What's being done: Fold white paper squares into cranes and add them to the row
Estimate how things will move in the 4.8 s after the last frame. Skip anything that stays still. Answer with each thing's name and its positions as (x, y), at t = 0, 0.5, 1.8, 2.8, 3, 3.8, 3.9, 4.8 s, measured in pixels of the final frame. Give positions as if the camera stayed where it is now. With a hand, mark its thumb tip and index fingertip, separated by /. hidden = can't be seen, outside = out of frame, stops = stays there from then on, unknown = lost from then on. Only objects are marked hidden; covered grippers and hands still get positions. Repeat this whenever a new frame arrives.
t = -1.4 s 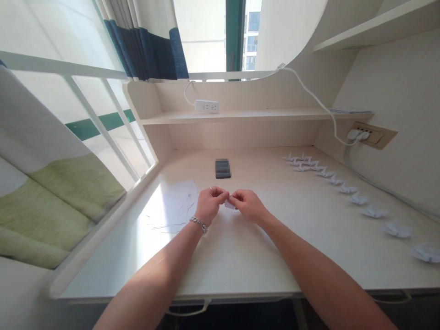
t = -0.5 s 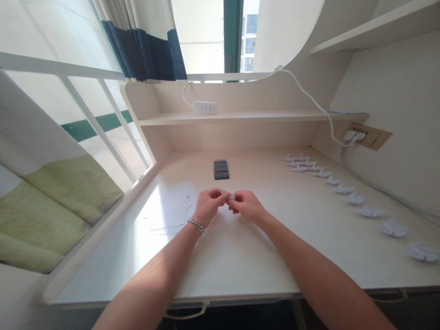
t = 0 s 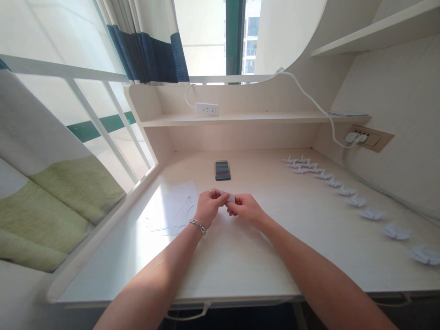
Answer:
left hand: (230, 194)/(225, 199) (230, 193)/(225, 199) (225, 187)/(223, 194) (232, 195)/(226, 189) (232, 196)/(227, 188) (232, 197)/(228, 192) stops
right hand: (226, 203)/(228, 209) (226, 204)/(229, 210) (229, 196)/(231, 202) (232, 193)/(232, 186) (232, 193)/(231, 185) (232, 194)/(233, 187) stops

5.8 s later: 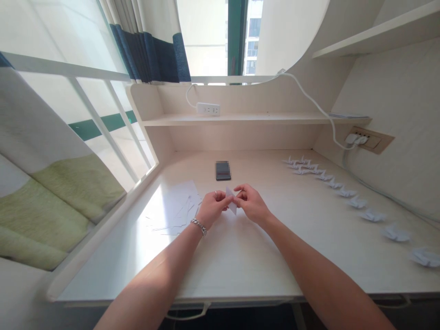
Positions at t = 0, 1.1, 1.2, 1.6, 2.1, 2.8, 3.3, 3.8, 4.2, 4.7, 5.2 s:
left hand: (236, 196)/(231, 201) (227, 187)/(225, 197) (229, 188)/(226, 198) (231, 192)/(227, 198) (232, 193)/(227, 199) (230, 196)/(226, 202) (233, 200)/(228, 205) (230, 196)/(228, 189) (234, 194)/(231, 191) (231, 196)/(230, 191) (232, 195)/(226, 189)
right hand: (232, 198)/(235, 192) (228, 197)/(231, 202) (229, 197)/(232, 203) (230, 192)/(233, 198) (229, 199)/(232, 199) (236, 195)/(237, 195) (232, 197)/(232, 199) (239, 191)/(238, 194) (238, 193)/(235, 195) (235, 193)/(232, 195) (229, 199)/(230, 193)

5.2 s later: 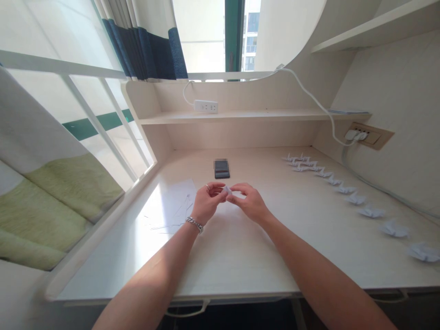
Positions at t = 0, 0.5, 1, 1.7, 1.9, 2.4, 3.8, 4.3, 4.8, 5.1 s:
partly folded white paper crane: (228, 192) (232, 194) (229, 198) (229, 198) (229, 196) (229, 196) (222, 194) (226, 200) stops
left hand: (230, 193)/(225, 187) (232, 196)/(227, 193) (229, 195)/(226, 199) (230, 196)/(227, 202) (229, 193)/(227, 200) (231, 193)/(229, 198) (228, 191)/(223, 198) (225, 187)/(222, 192) stops
right hand: (227, 197)/(228, 191) (231, 192)/(229, 195) (230, 197)/(231, 200) (229, 196)/(231, 202) (230, 193)/(231, 199) (229, 192)/(231, 198) (226, 198)/(229, 202) (225, 196)/(227, 200) stops

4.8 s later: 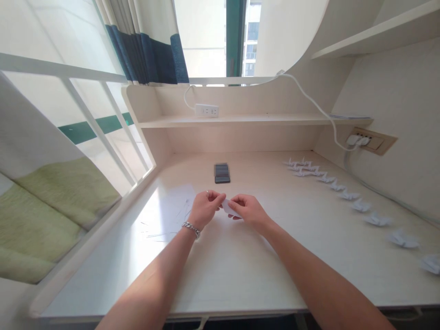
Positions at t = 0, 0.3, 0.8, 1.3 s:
left hand: (226, 195)/(223, 201) (226, 193)/(222, 201) (229, 200)/(225, 197) (225, 191)/(226, 191)
right hand: (225, 202)/(228, 206) (226, 205)/(228, 204) (229, 205)/(231, 198) (234, 197)/(236, 194)

